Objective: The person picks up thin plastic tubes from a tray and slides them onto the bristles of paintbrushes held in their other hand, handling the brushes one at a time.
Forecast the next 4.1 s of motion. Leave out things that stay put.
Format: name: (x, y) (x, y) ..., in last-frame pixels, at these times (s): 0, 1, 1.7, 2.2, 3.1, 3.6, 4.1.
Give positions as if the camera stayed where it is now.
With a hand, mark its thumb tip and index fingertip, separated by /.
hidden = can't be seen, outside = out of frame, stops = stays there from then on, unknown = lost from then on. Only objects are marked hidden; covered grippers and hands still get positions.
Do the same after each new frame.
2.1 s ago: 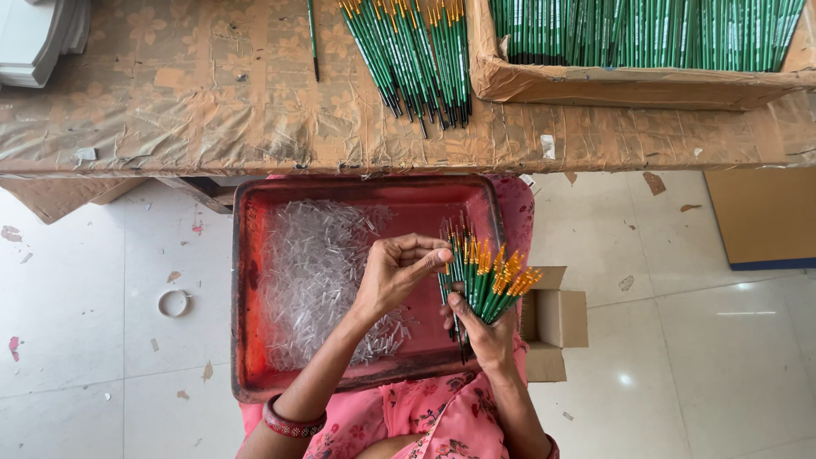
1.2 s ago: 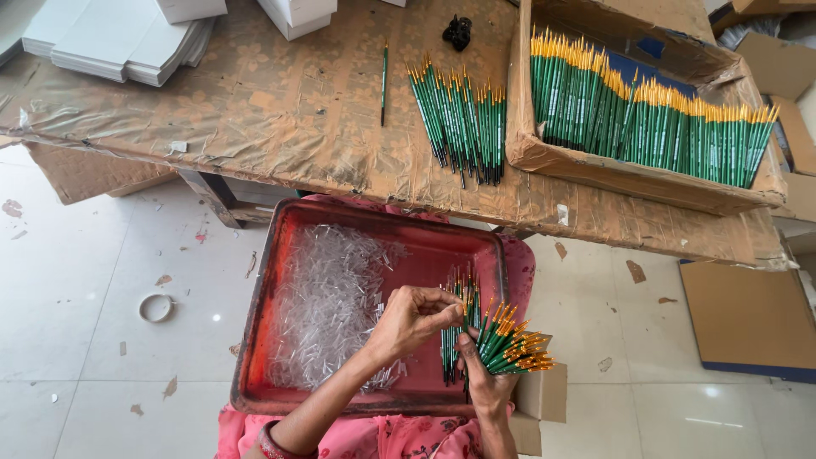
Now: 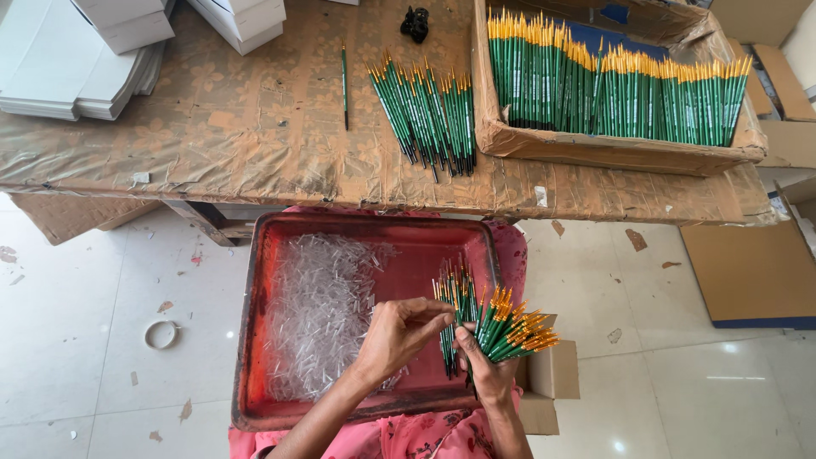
bundle of green paintbrushes: (505, 338) (494, 359) (489, 372) (508, 335) (500, 337) (485, 321) (470, 320)
left hand: (446, 318)/(447, 308) (448, 313)/(452, 308) (440, 314)/(450, 318) (449, 310)/(454, 301) (457, 313)/(450, 312) (391, 349)/(389, 351) (352, 329)/(350, 326)
right hand: (463, 333)/(466, 324) (457, 340)/(460, 331) (449, 344)/(449, 340) (468, 335)/(466, 329) (462, 334)/(464, 328) (477, 325)/(485, 315) (451, 325)/(445, 330)

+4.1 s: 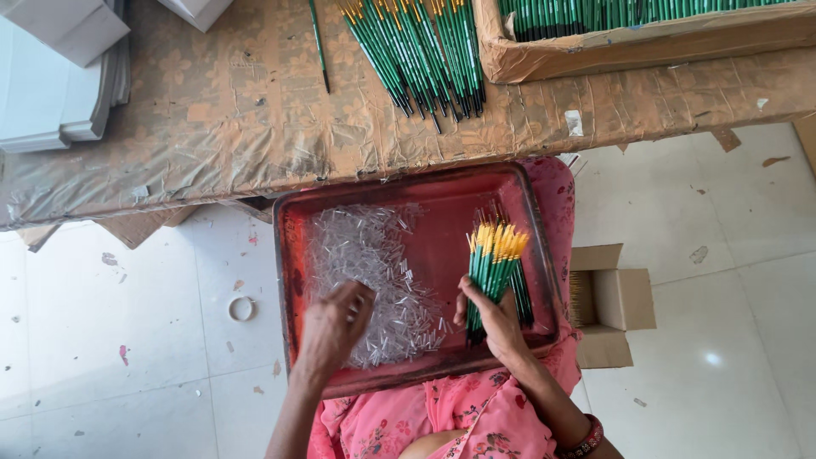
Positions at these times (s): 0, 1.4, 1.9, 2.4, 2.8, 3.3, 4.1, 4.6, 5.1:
bundle of green paintbrushes: (491, 272) (436, 272) (517, 252) (526, 295) (525, 299) (510, 289) (495, 304) (520, 294) (520, 303)
left hand: (362, 301)/(361, 297) (362, 223)/(363, 222) (376, 250)/(380, 247) (433, 247)/(449, 246) (440, 248)/(453, 246) (447, 261)/(448, 248) (448, 257)/(454, 245) (452, 264)/(459, 252) (441, 254)/(456, 248)
right hand: (470, 280)/(465, 285) (400, 248)/(399, 249) (485, 262)/(481, 251) (481, 309)/(485, 300) (480, 311)/(481, 304) (483, 292)/(485, 287) (475, 306)/(480, 312) (485, 302)/(482, 299) (479, 312)/(481, 302)

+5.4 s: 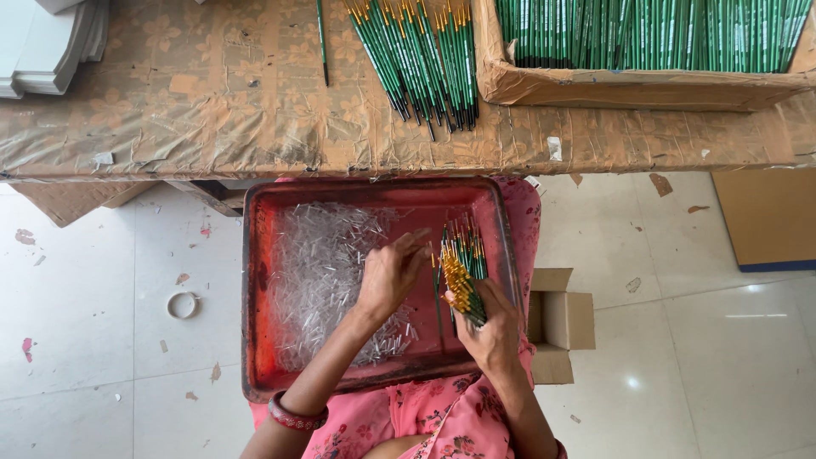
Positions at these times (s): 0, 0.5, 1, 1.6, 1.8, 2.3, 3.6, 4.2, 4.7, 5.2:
bundle of green paintbrushes: (464, 291) (502, 303) (491, 301) (504, 291) (504, 295) (475, 297) (440, 289) (461, 275) (503, 265) (501, 284)
left hand: (427, 250)/(426, 236) (437, 250)/(450, 244) (444, 249)/(448, 243) (444, 263)/(451, 255) (436, 242)/(450, 237) (436, 249)/(437, 246) (396, 325)/(400, 319) (412, 332)/(410, 337) (411, 309)/(407, 309) (435, 252)/(446, 251)
right hand: (451, 293)/(460, 288) (467, 307)/(465, 297) (461, 301)/(463, 293) (470, 296)/(464, 289) (465, 304)/(464, 297) (453, 302)/(455, 293) (426, 304)/(424, 304) (450, 290)/(455, 280) (479, 273)/(473, 280) (468, 292)/(461, 289)

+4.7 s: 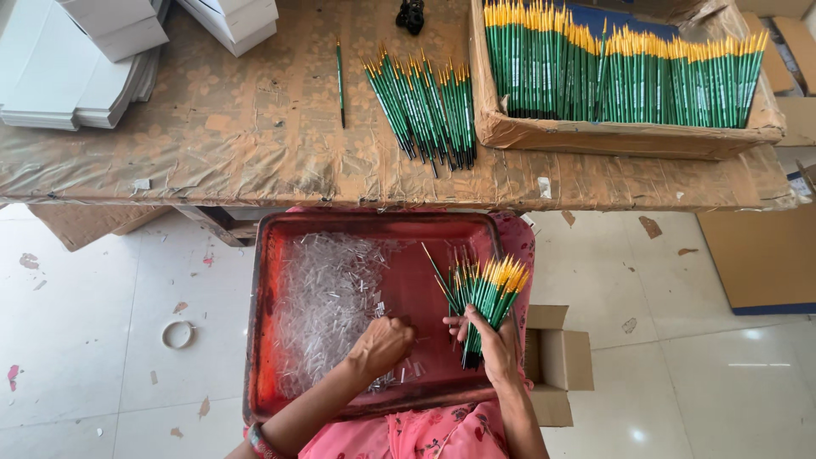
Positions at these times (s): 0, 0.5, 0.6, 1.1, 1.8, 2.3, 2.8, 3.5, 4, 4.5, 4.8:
bundle of green paintbrushes: (492, 300) (490, 316) (497, 322) (495, 330) (489, 325) (491, 333) (483, 315) (494, 334) (489, 312) (487, 333) (486, 335)
left hand: (404, 343)/(400, 342) (429, 282)/(439, 283) (430, 271)/(443, 272) (431, 270)/(442, 271) (432, 278)/(443, 280) (433, 274)/(443, 274) (426, 296)/(421, 285) (432, 283)/(440, 281) (420, 300)/(417, 285) (416, 267)/(430, 265) (426, 278)/(431, 281)
right hand: (470, 306)/(464, 313) (459, 322)/(453, 319) (462, 327)/(459, 322) (455, 332)/(454, 324) (456, 328)/(455, 330) (451, 334)/(456, 331) (462, 319)/(465, 311) (456, 340)/(460, 332) (461, 314)/(461, 305) (450, 342)/(453, 333) (448, 341)/(449, 332)

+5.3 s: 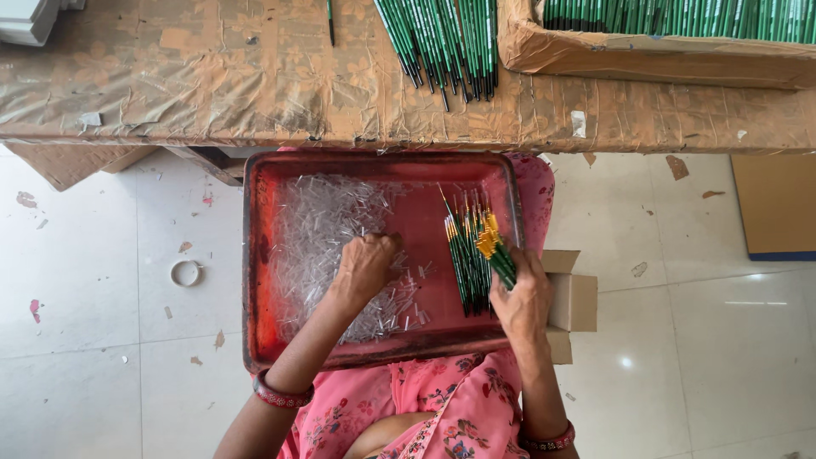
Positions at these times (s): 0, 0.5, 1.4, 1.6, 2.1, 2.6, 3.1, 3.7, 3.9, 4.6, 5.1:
bundle of green paintbrushes: (497, 255) (480, 267) (509, 272) (513, 277) (490, 278) (509, 262) (512, 279) (509, 253) (519, 255) (528, 255) (528, 259)
left hand: (399, 255)/(390, 248) (411, 274)/(413, 277) (438, 231)/(451, 224) (436, 223)/(452, 223) (448, 234)/(451, 232) (442, 241)/(449, 230) (442, 224)/(456, 219) (424, 261)/(421, 260) (419, 276)/(424, 275) (424, 297)/(424, 297) (442, 272)/(438, 263)
right hand: (496, 264)/(502, 245) (464, 266)/(467, 255) (467, 282)/(459, 277) (467, 288)/(466, 279) (466, 276)/(463, 270) (479, 272)/(474, 261) (467, 287)/(467, 277) (494, 256)/(506, 249) (494, 255)/(492, 248) (497, 256)/(488, 250) (494, 263)/(482, 257)

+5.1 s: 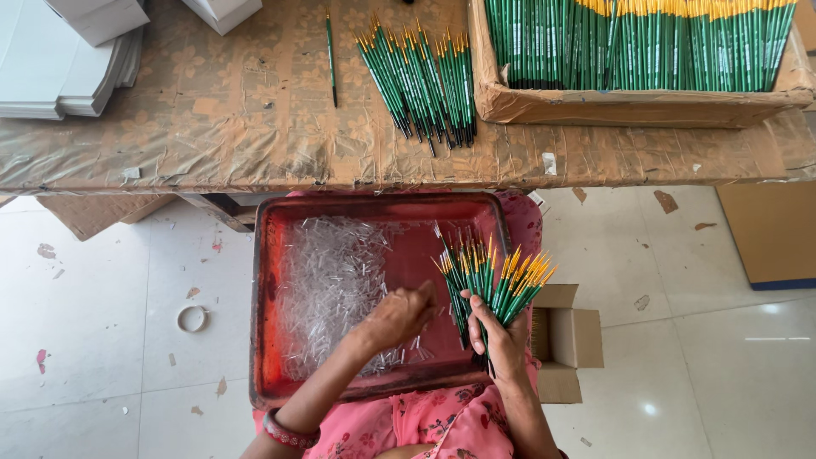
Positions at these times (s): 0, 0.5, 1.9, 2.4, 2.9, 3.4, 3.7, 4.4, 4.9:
bundle of green paintbrushes: (507, 293) (506, 313) (504, 313) (480, 284) (495, 310) (468, 313) (467, 291) (439, 302) (488, 281)
left hand: (432, 310)/(428, 302) (433, 253)/(448, 250) (440, 267)/(450, 266) (432, 285)/(430, 267) (416, 250)/(432, 243) (424, 261)/(419, 266) (386, 291)/(383, 285) (383, 307)/(383, 310) (389, 274)/(390, 267)
right hand: (476, 298)/(466, 294) (461, 318)/(466, 310) (464, 320)/(463, 314) (469, 295)/(474, 291) (460, 322)/(462, 320) (444, 322)/(442, 313) (467, 304)/(471, 285) (426, 319)/(424, 329) (470, 291)/(458, 284)

